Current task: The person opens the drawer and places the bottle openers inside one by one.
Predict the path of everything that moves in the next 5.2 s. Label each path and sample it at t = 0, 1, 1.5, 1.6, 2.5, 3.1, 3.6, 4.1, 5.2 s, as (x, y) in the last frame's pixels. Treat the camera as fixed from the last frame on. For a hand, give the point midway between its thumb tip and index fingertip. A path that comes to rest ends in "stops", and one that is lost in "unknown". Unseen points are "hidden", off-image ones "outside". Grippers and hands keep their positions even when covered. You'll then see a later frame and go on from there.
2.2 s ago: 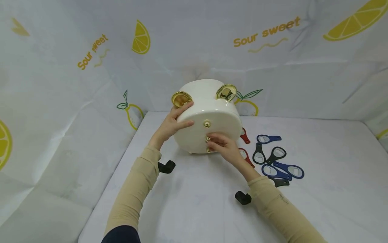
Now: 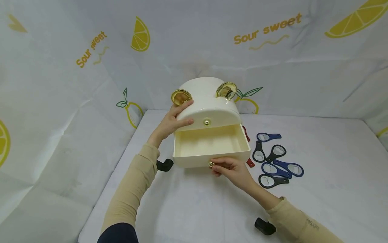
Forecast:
blue bottle opener: (290, 167) (290, 167) (290, 167) (290, 167) (290, 167) (290, 167) (290, 167) (294, 166) (273, 133)
right hand: (217, 166) (221, 169) (246, 167) (254, 167) (304, 156) (301, 165) (300, 171) (303, 171) (286, 139)

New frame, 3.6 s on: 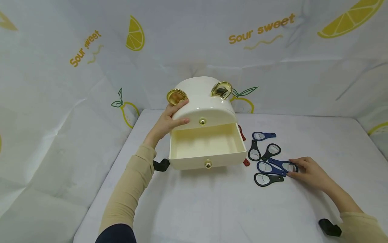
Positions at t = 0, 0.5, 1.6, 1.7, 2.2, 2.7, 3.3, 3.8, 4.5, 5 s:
blue bottle opener: (284, 165) (288, 164) (267, 132) (259, 130) (228, 127) (204, 135) (200, 146) (203, 147) stops
right hand: (294, 169) (297, 169) (280, 138) (273, 136) (241, 132) (215, 138) (209, 148) stops

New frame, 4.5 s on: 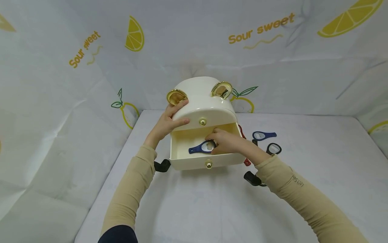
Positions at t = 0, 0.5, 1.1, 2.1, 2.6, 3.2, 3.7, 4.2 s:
right hand: (213, 148) (212, 146) (216, 141) (268, 134) (278, 142) (279, 150) (283, 152) (286, 152)

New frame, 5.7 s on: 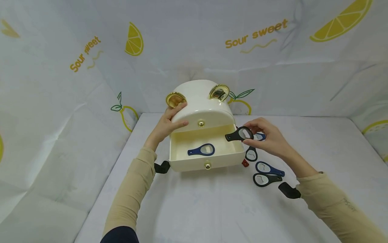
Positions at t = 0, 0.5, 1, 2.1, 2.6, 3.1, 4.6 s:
black bottle opener: (239, 134) (213, 134) (204, 141) (202, 151) stops
right hand: (250, 135) (222, 135) (214, 142) (211, 150) (212, 147) (214, 145) (269, 127)

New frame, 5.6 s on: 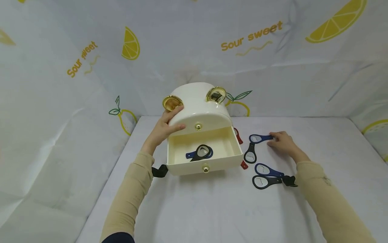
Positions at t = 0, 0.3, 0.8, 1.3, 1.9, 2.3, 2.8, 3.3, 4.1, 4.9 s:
blue bottle opener: (260, 138) (260, 139) (264, 141) (268, 139) (267, 130) (261, 125) (243, 127) (214, 132) (195, 147) (195, 154)
right hand: (275, 138) (275, 142) (280, 143) (283, 138) (283, 133) (280, 128) (262, 127) (233, 132) (209, 144) (209, 148)

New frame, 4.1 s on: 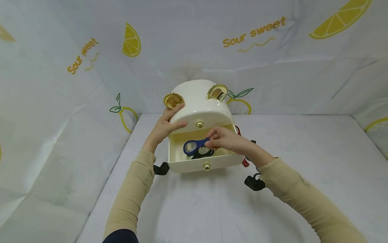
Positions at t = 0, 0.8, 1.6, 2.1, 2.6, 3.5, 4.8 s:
blue bottle opener: (196, 145) (196, 152) stops
right hand: (211, 142) (211, 147) (213, 140) (232, 132) (253, 129) (257, 138) (266, 149)

